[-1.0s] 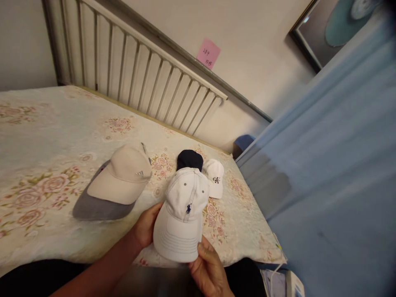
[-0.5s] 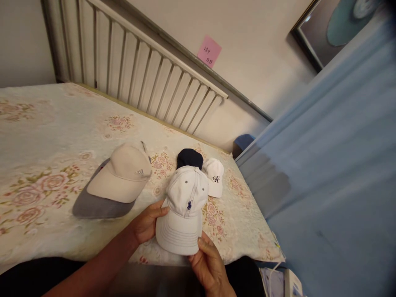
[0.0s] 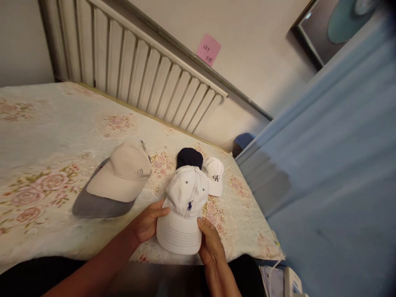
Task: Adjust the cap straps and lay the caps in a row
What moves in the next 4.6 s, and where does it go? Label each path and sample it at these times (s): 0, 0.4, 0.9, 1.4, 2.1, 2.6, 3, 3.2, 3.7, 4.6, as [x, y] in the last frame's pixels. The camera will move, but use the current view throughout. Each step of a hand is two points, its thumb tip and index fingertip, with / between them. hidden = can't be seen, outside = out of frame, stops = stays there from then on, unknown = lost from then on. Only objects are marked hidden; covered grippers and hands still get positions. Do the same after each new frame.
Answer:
white cap with navy polo logo: [184, 207] [185, 209] [184, 210] [184, 207] [182, 200] stops
left hand: [172, 211]/[181, 201] [171, 211]/[180, 203] [170, 202]/[181, 201] [171, 211]/[181, 204] [171, 206]/[179, 198] [172, 206]/[178, 199] [171, 205]/[177, 197] stops
right hand: [198, 218]/[193, 213] [201, 211]/[195, 207] [199, 220]/[195, 211] [199, 218]/[193, 211] [197, 236]/[205, 216] [164, 248]/[157, 225] [184, 244]/[188, 221] [187, 238]/[197, 217] [186, 238]/[197, 214] [192, 235]/[201, 214]

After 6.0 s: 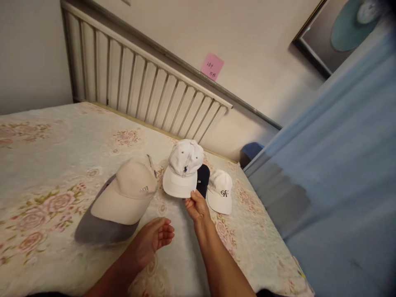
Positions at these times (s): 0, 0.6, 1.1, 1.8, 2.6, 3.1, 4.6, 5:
white cap with navy polo logo: [184, 168] [171, 161] [173, 163] [171, 166] [169, 170] [169, 171] stops
beige baseball cap: [128, 191] [128, 191] [128, 191] [128, 191] [128, 191] [128, 191] hidden [113, 181]
left hand: [169, 218]/[169, 222] [160, 212]/[159, 214] [153, 218]/[156, 213] [153, 204]/[152, 192] [153, 205]/[150, 196] [155, 206]/[152, 198] unknown
right hand: [189, 191]/[191, 185] [176, 179]/[178, 177] [177, 181]/[179, 179] [175, 183]/[178, 182] [175, 186]/[177, 186] [174, 189]/[177, 189] unknown

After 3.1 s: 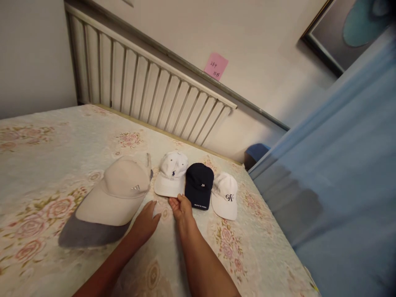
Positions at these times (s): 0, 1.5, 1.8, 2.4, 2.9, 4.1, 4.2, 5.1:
beige baseball cap: [118, 192] hidden [101, 190] [136, 168] [168, 221] [198, 278] [198, 278] [192, 282]

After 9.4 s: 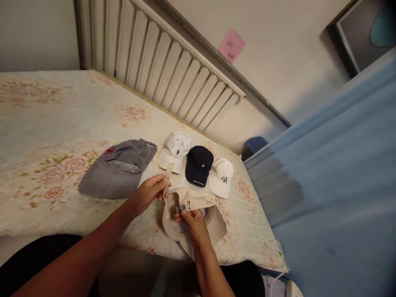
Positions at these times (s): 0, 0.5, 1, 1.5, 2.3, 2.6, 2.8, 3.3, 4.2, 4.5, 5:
beige baseball cap: [194, 216] [194, 218] [193, 218] [193, 219] [191, 219] [192, 219] [190, 222] [192, 226] [193, 223] [192, 223] [185, 222]
left hand: [169, 180]/[169, 187] [169, 181]/[168, 188] [169, 180]/[168, 188] [170, 182]/[168, 189] [169, 184]/[166, 189] [167, 181]/[165, 187] [163, 183]/[161, 188] [164, 208]/[164, 198] [196, 220]/[198, 204] [194, 218]/[194, 203] [189, 215]/[189, 200]
right hand: [181, 210]/[177, 214] [178, 202]/[175, 201] [181, 202]/[176, 209] unknown

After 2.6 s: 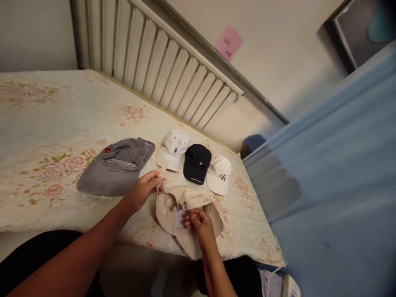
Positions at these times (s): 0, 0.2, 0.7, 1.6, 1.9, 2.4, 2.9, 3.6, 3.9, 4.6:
beige baseball cap: [188, 214] [187, 218] [190, 223] [190, 219] [190, 220] [182, 219] [178, 218] [175, 219] [179, 217] [174, 219]
left hand: [163, 179]/[161, 184] [160, 181]/[158, 185] [161, 205]/[161, 195] [193, 217]/[195, 201] [191, 215]/[192, 200] [186, 212]/[186, 197] [179, 211]/[182, 202] [178, 216]/[180, 206] [178, 211]/[176, 199] [180, 218]/[182, 207]
right hand: [191, 214]/[190, 213] [211, 222]/[211, 217] [215, 236]/[217, 243] [213, 241]/[208, 236] [212, 241]/[210, 244] [202, 245]/[198, 247] [211, 237]/[208, 246] [188, 251]/[186, 244] [200, 243]/[192, 243] [198, 243]/[194, 228]

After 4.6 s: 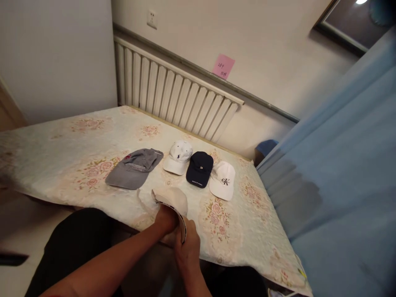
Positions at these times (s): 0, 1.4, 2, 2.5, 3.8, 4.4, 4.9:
beige baseball cap: [170, 210] [179, 209] [185, 199] [186, 207] [181, 205] stops
right hand: [183, 229]/[181, 216] [186, 222]/[189, 217] [198, 213]/[198, 213] [199, 216]/[201, 211] [194, 217]/[200, 207] [193, 220]/[200, 208] [194, 220]/[199, 208]

